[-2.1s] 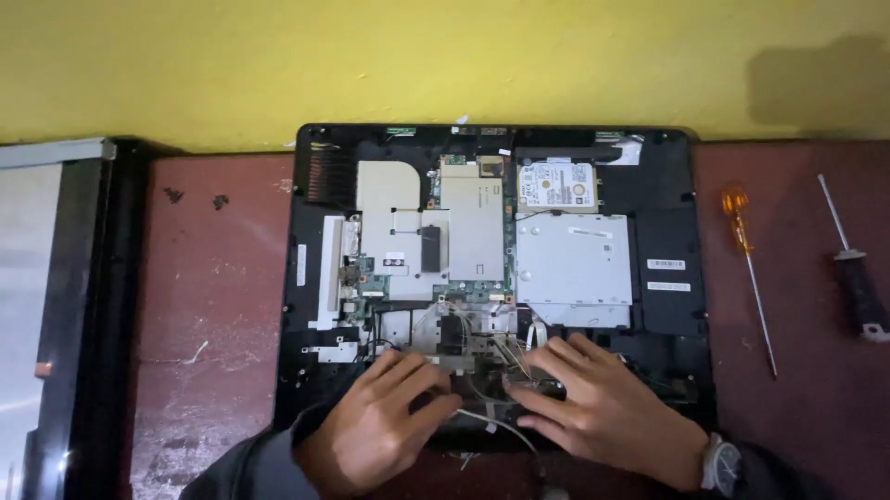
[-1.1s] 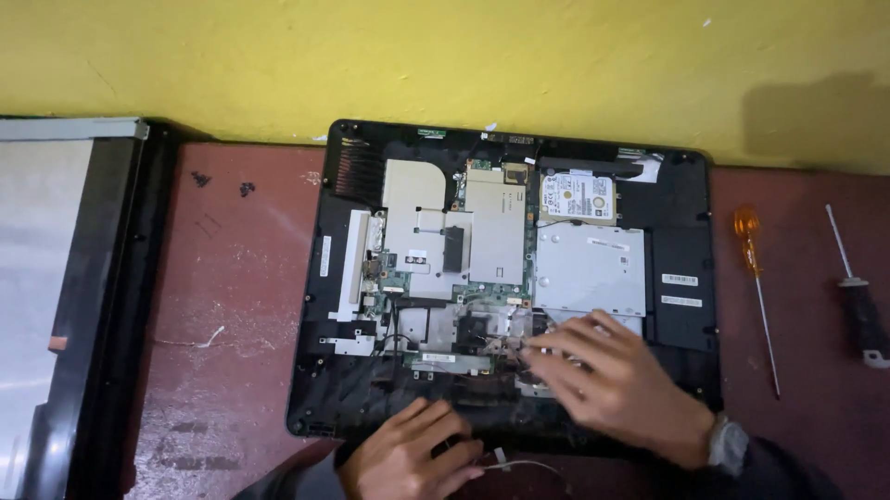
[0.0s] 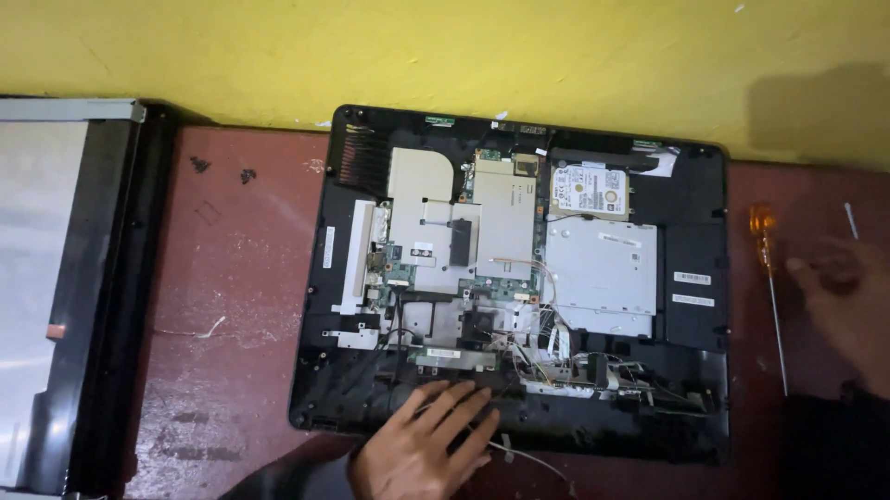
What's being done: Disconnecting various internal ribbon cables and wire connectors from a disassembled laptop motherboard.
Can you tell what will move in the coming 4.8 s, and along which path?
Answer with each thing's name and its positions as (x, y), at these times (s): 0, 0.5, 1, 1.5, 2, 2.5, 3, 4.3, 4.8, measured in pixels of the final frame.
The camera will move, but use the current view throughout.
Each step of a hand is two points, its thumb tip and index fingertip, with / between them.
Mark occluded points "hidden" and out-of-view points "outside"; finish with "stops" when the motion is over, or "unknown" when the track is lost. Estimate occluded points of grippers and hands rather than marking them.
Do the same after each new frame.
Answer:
left hand: (495, 457)/(496, 416) (491, 455)/(490, 391) (516, 469)/(521, 407) (527, 476)/(537, 405) (517, 461)/(518, 399) (496, 457)/(499, 397) (497, 450)/(504, 397) (509, 468)/(501, 397) (514, 473)/(512, 398)
right hand: (792, 263)/(818, 236) (774, 271)/(803, 229) (539, 396)/(512, 359) (532, 371)/(518, 362) (551, 371)/(533, 368) (550, 395)/(524, 378) (541, 405)/(522, 384) (520, 404)/(505, 385) (527, 427)/(505, 385)

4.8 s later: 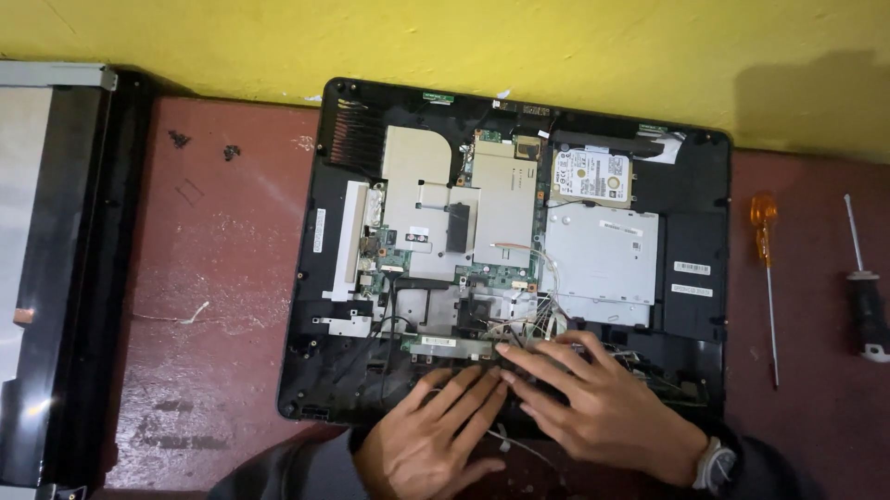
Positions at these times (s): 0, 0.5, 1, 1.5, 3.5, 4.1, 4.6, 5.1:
orange-handled screwdriver: (765, 251) (765, 251) (765, 251) (765, 251) (597, 371) (578, 355) (589, 389) (584, 410)
left hand: (508, 464)/(507, 388) (518, 469)/(517, 394) (517, 470)/(518, 396) (511, 460)/(513, 395) (503, 366)/(507, 360) (494, 355)/(506, 353) (490, 354)/(508, 357) (501, 460)/(521, 330)
right hand: (522, 417)/(500, 374) (534, 383)/(518, 366) (535, 382)/(519, 370) (528, 389)/(523, 369) (593, 397)/(592, 341) (570, 384)/(618, 327) (589, 432)/(612, 376) (584, 447)/(598, 401)

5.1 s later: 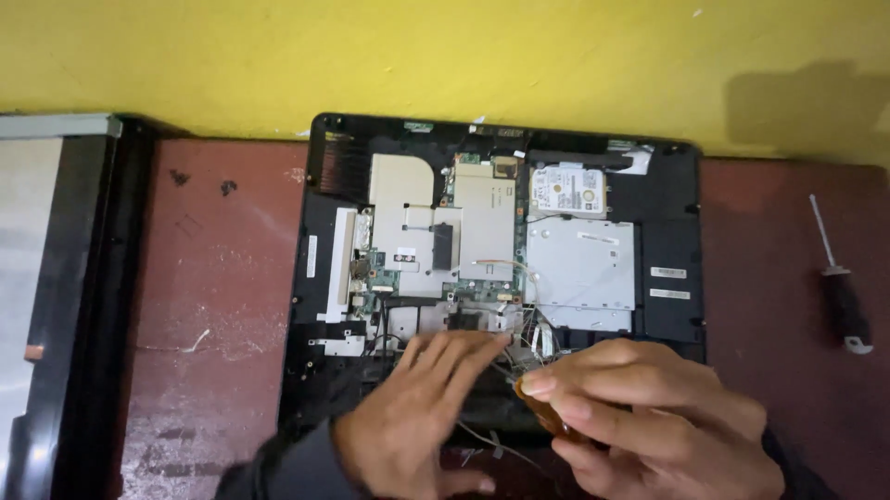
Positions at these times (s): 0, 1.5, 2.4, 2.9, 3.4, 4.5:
orange-handled screwdriver: (540, 400) (538, 413) (552, 414) (551, 444) (542, 431) (540, 434)
left hand: (494, 467)/(507, 338) (536, 415)/(597, 345) (539, 423)/(570, 392) (554, 439)/(537, 397) (541, 440)/(561, 412) (543, 435)/(558, 414)
right hand: (554, 439)/(561, 394) (541, 418)/(553, 396) (575, 433)/(573, 432) (547, 468)/(564, 451) (553, 468)/(572, 456) (541, 468)/(559, 443)

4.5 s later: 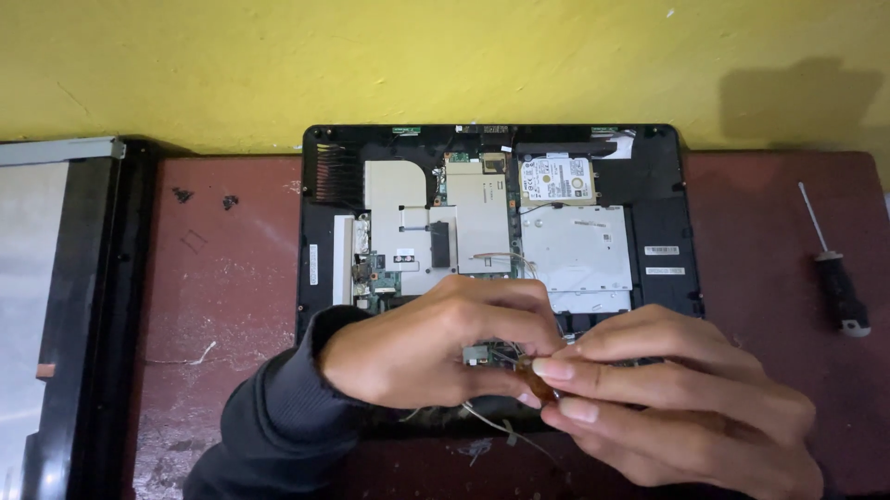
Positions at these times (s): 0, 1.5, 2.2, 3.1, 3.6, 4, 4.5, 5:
left hand: (543, 400)/(555, 376) (538, 396)/(564, 363) (541, 397)/(555, 368) (537, 390)/(558, 369) (539, 399)/(542, 366) (540, 397)/(542, 363) (535, 392)/(547, 364) (535, 390)/(551, 363)
right hand: (541, 422)/(554, 390) (562, 431)/(549, 390) (557, 429)/(550, 401) (563, 430)/(552, 410) (559, 428)/(557, 406) (562, 428)/(557, 363) (549, 417)/(550, 400) (553, 422)/(550, 385)

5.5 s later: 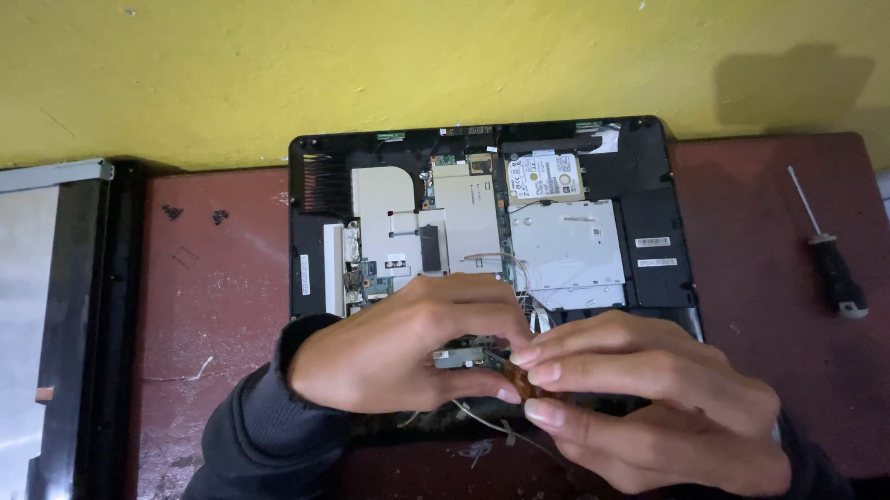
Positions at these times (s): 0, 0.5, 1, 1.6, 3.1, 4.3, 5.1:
left hand: (523, 398)/(527, 366) (526, 403)/(524, 369) (523, 401)/(531, 374) (517, 389)/(546, 365) (525, 388)/(536, 367) (518, 391)/(545, 359) (518, 391)/(541, 366)
right hand: (526, 418)/(530, 393) (514, 428)/(519, 400) (538, 429)/(539, 392) (539, 421)/(538, 387) (551, 435)/(528, 387) (536, 421)/(531, 392) (526, 423)/(527, 384)

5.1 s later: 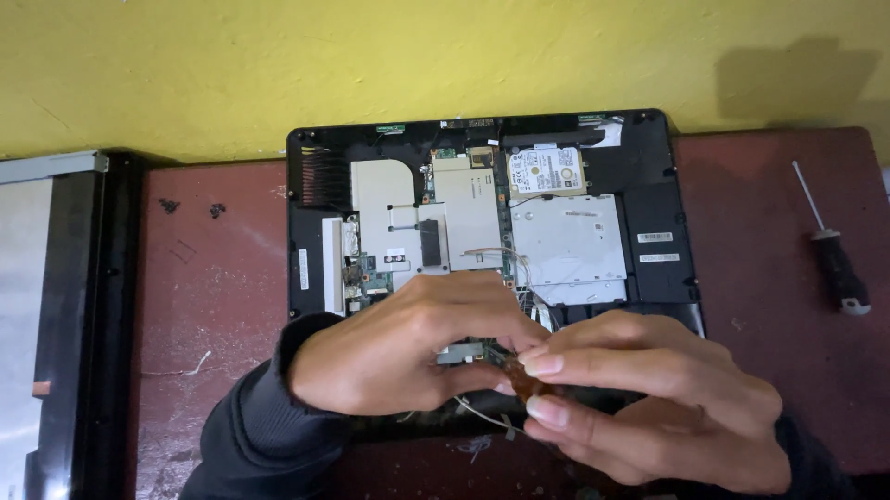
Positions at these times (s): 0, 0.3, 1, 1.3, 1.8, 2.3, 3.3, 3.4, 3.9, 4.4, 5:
orange-handled screwdriver: (524, 379) (521, 381) (516, 379) (523, 367) (520, 380) (519, 362) (701, 316) (704, 314) (709, 313) (665, 309) (650, 306)
tiny screw: hidden hidden hidden hidden hidden hidden (492, 311) (488, 308) (474, 291) hidden hidden
left hand: (520, 388)/(543, 363) (525, 390)/(519, 362) (527, 387)/(519, 362) (526, 387)/(515, 355) (531, 384)/(501, 345) (509, 380)/(505, 333) (488, 335)/(495, 309) (493, 331)/(494, 314) (473, 301)/(474, 299) (405, 248)/(419, 243) (441, 239)/(447, 240)
right hand: (527, 420)/(530, 381) (553, 423)/(537, 392) (531, 416)/(519, 388) (545, 411)/(535, 338) (527, 415)/(531, 384) (528, 398)/(512, 365) (742, 259)/(738, 295) (763, 257)/(752, 259) (804, 291)/(826, 369) (716, 329)/(772, 238) (706, 317)/(688, 286)

